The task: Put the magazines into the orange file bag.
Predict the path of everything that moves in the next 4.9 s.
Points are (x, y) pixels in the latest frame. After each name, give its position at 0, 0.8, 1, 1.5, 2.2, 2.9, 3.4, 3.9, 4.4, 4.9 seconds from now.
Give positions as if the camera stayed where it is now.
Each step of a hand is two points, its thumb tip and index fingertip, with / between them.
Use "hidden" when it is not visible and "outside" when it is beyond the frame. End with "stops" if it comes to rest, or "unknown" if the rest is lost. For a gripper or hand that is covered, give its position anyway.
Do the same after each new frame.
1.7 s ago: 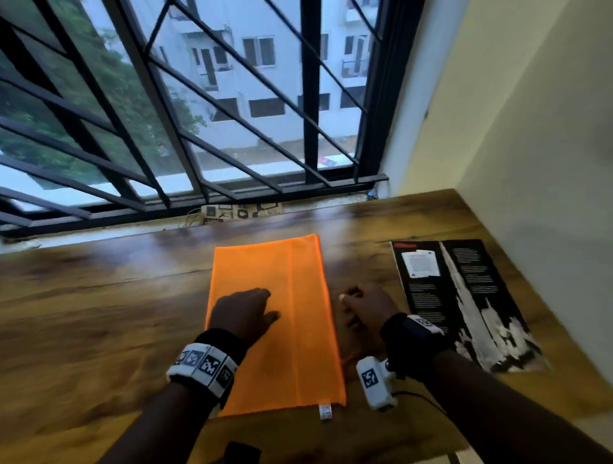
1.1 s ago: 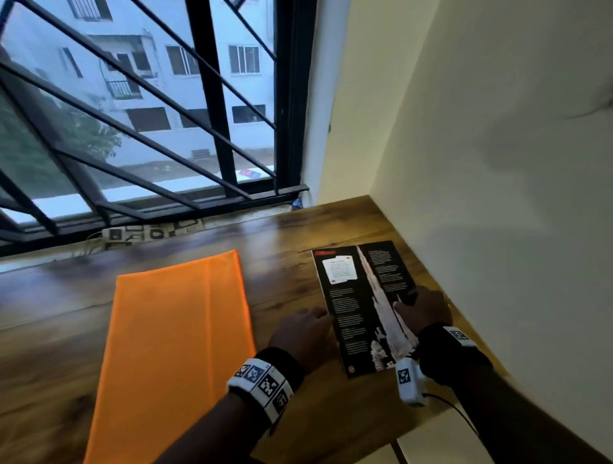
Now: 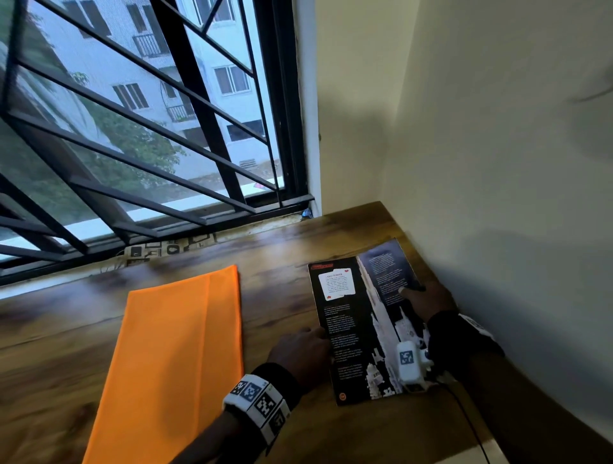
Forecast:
black magazine with tower picture: (370, 320) (368, 322) (367, 316) (364, 313) (351, 285) (323, 243) (314, 261) (315, 297) (302, 302) (289, 341)
left hand: (335, 358)/(336, 350) (340, 357)/(339, 344) (340, 358)/(338, 344) (339, 359)/(337, 345) (310, 284)/(298, 274) (275, 266)/(277, 249) (277, 280)/(279, 267) (247, 340)/(222, 332) (206, 336)/(202, 345) (206, 332)/(197, 341)
right hand: (398, 292)/(409, 283) (384, 297)/(396, 286) (382, 278)/(390, 269) (378, 274)/(377, 269) (394, 263)/(392, 251) (368, 247)/(366, 234) (362, 265)/(357, 261) (357, 296)/(353, 294) (348, 299)/(340, 295) (329, 315)/(321, 315)

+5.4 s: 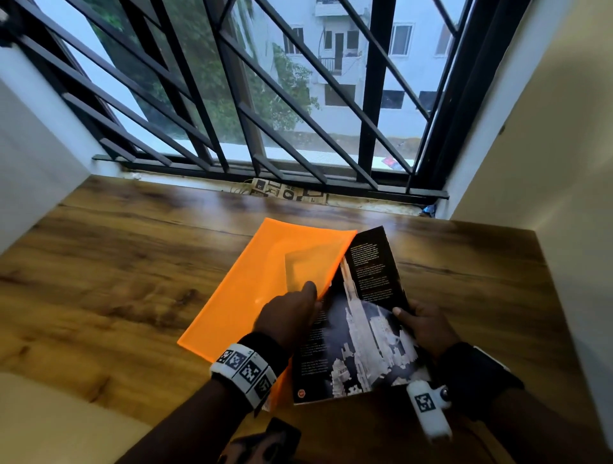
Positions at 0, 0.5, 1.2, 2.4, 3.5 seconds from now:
black magazine with tower picture: (350, 312) (347, 298) (343, 298) (284, 293) (284, 303)
orange mesh file bag: (268, 297) (254, 297) (256, 301) (275, 293) (280, 309)
left hand: (320, 303)/(309, 297) (294, 315)/(295, 295) (295, 311)/(299, 288) (328, 310)/(329, 282) (269, 371)/(271, 314)
right hand: (395, 312)/(387, 311) (392, 300)/(385, 299) (385, 306)/(380, 302) (331, 309)/(330, 320) (307, 395)/(325, 365)

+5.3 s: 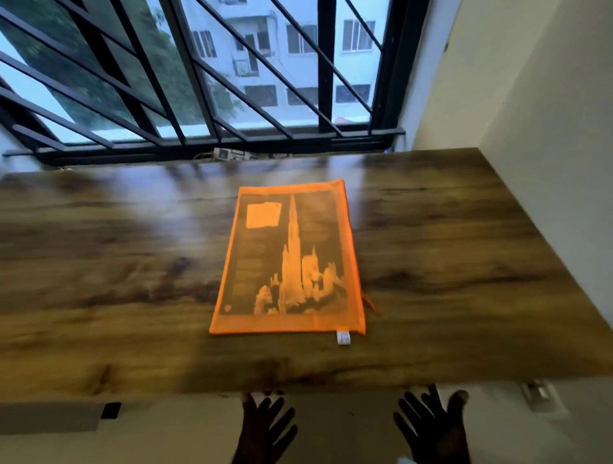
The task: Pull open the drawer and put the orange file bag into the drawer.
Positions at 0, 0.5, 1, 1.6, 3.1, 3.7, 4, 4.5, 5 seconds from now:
black magazine with tower picture: (287, 250) (287, 250) (287, 250) (287, 250) (287, 250) (298, 263) (326, 291) (348, 317) (377, 357)
orange mesh file bag: (289, 254) (289, 254) (289, 254) (289, 254) (287, 255) (300, 268) (326, 296) (348, 321) (378, 362)
wooden desk drawer: hidden hidden (415, 423) outside outside stops

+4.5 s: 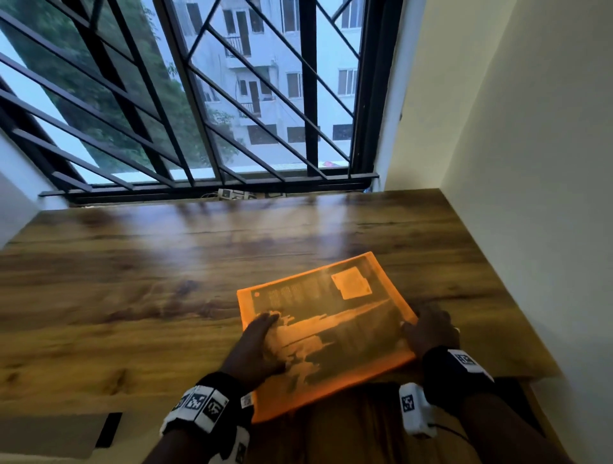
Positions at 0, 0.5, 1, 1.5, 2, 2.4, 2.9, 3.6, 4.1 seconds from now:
black magazine with tower picture: (326, 329) (347, 361) outside outside (369, 460) (370, 455) (370, 455) hidden hidden
orange mesh file bag: (326, 332) (347, 364) outside outside outside (372, 457) (372, 457) hidden hidden
wooden desk drawer: (388, 429) (388, 429) (388, 429) (388, 429) (388, 429) outside outside (394, 420) (370, 407)
left hand: (290, 366)/(273, 316) (265, 369)/(269, 351) outside outside/(278, 435) outside/(278, 455) outside outside (310, 434)/(316, 367) (312, 392)/(302, 348)
right hand: (401, 323)/(413, 315) (440, 370)/(446, 364) outside outside outside outside outside (395, 413)/(375, 362) (359, 379)/(362, 350)

